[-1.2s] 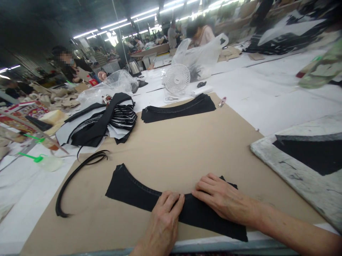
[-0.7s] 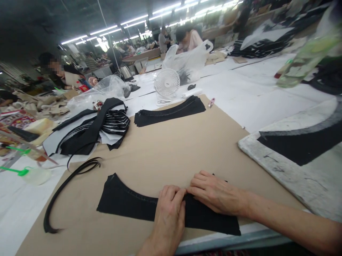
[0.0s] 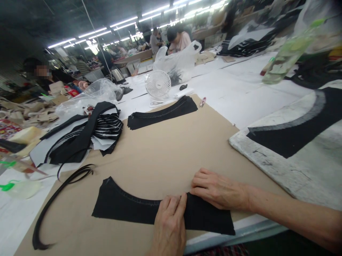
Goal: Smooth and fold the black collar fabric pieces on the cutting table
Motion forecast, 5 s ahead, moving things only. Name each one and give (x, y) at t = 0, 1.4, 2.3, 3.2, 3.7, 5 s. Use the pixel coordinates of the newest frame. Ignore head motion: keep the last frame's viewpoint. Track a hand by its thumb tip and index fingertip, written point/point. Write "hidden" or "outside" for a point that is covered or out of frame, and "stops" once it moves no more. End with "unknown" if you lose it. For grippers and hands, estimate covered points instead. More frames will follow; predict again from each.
black curved collar fabric piece: (153, 213) (162, 215) stops
left hand: (178, 210)/(187, 192) (190, 199)/(204, 187) (194, 209)/(204, 187) (196, 204)/(207, 184) (197, 204)/(208, 184) (195, 208)/(205, 187)
right hand: (198, 194)/(193, 196) (208, 186)/(207, 188) (214, 185)/(211, 188) (219, 184)/(210, 184) (220, 183)/(212, 185) (228, 188)/(211, 183)

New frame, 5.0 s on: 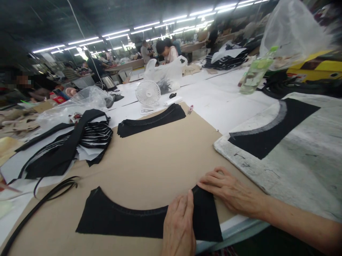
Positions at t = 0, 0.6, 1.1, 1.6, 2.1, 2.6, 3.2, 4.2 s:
black curved collar fabric piece: (152, 224) (172, 222) (168, 225) (164, 227) (158, 227) (160, 227) (161, 227) (165, 227)
left hand: (183, 215)/(192, 192) (163, 211)/(172, 201) (158, 224)/(167, 207) (156, 227)/(164, 207) (148, 230)/(156, 214) (147, 229)/(157, 209) (149, 229)/(159, 209) (157, 223)/(166, 208)
right hand: (213, 191)/(197, 188) (199, 199)/(185, 195) (195, 207)/(179, 202) (187, 214)/(167, 208) (185, 212)/(167, 208) (177, 216)/(161, 207) (174, 214)/(161, 210) (183, 212)/(168, 207)

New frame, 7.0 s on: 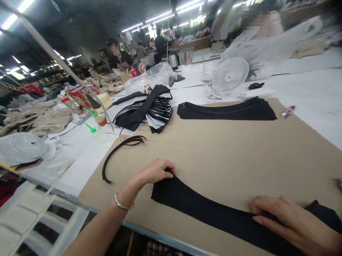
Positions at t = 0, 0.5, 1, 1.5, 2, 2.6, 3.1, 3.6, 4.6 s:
black curved collar fabric piece: (231, 220) (232, 221) (235, 222) (238, 219) (231, 213) (197, 216) (196, 229) (233, 238) (231, 239)
left hand: (172, 177)/(176, 178) (170, 172)/(171, 174) (172, 177)/(181, 177) (173, 191)/(183, 182) (162, 171)/(162, 160) (163, 179)/(160, 177) (163, 189)/(159, 191) (165, 196)/(160, 197) (165, 196)/(160, 203)
right hand: (251, 217)/(261, 226) (253, 215)/(263, 226) (253, 213)/(241, 205) (207, 208)/(189, 191) (197, 196)/(187, 187) (171, 182)/(172, 187) (166, 196)/(173, 200) (174, 193)/(170, 196) (174, 195)/(170, 203)

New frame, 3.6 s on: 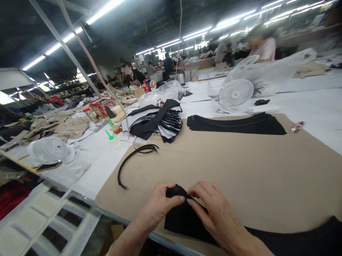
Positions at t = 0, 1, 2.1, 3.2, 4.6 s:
left hand: (186, 200)/(180, 200) (184, 200)/(180, 207) (184, 203)/(181, 212) (183, 204)/(186, 206) (187, 203)/(184, 196)
right hand: (192, 199)/(189, 200) (194, 200)/(189, 207) (198, 204)/(190, 211) (198, 203)/(196, 212) (191, 198)/(187, 207)

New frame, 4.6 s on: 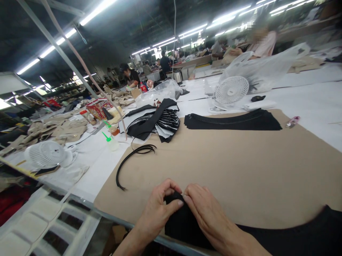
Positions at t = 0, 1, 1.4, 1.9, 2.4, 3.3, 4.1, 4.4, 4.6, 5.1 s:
black curved collar fabric piece: (251, 238) (259, 241) (257, 235) (262, 238) (258, 230) (261, 227) (263, 228) (262, 228) (261, 230) (257, 230)
left hand: (183, 202)/(180, 196) (186, 202)/(181, 194) (189, 206)/(185, 194) (188, 193)/(184, 199) (184, 185)/(181, 194) (189, 198)/(188, 199) (184, 206)/(192, 205) (190, 204)/(188, 205) (187, 201)/(182, 205) (186, 200)/(183, 204)
right hand: (187, 197)/(183, 205) (195, 208)/(187, 201) (189, 195)/(189, 206) (189, 192)/(192, 205) (189, 199)/(190, 203) (197, 197)/(195, 203) (200, 199)/(199, 205) (197, 210)/(190, 197) (197, 207)/(193, 199) (194, 200)/(188, 200)

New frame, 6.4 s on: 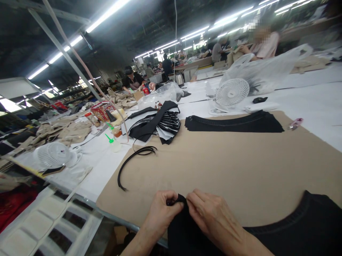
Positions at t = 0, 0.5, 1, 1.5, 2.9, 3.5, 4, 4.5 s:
black curved collar fabric piece: (254, 238) (227, 250) (254, 237) (251, 239) (185, 213) (186, 215) (187, 216) (188, 221)
left hand: (183, 204)/(175, 209) (184, 203)/(179, 211) (182, 198)/(176, 204) (184, 201)/(179, 208) (180, 207)/(182, 212) (181, 209)/(182, 209) (180, 209)/(182, 210) (182, 209)/(179, 216)

